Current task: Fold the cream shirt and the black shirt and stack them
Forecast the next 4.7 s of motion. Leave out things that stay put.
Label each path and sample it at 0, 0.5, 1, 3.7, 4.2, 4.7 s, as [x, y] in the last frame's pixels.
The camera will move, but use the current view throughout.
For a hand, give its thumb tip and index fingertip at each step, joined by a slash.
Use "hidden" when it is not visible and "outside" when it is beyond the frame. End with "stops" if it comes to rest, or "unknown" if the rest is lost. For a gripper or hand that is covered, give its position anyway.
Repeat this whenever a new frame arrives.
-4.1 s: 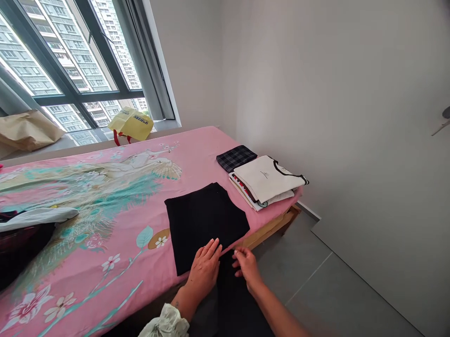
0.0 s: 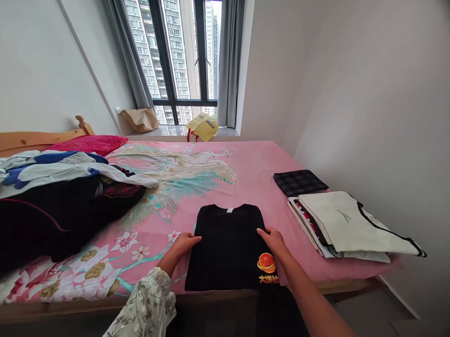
left hand: [202, 236]/[194, 242] [202, 234]/[196, 239] [198, 224]/[197, 234] [197, 237]/[190, 247] [197, 247]/[194, 255] [198, 265]/[188, 275]

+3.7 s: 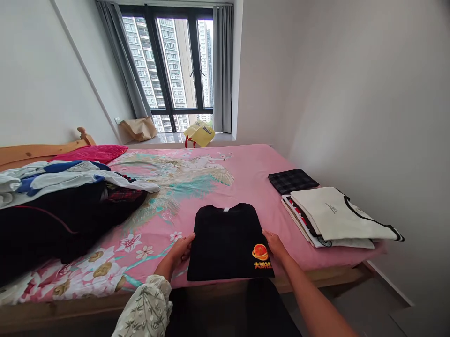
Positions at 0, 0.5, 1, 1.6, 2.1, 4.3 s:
left hand: [197, 234]/[191, 243] [197, 242]/[195, 250] [199, 258]/[189, 268] [195, 269]/[185, 282] [197, 291]/[199, 280] unknown
right hand: [261, 230]/[263, 238] [261, 238]/[264, 247] [264, 251]/[266, 261] [268, 274]/[269, 276] [269, 275]/[272, 274] unknown

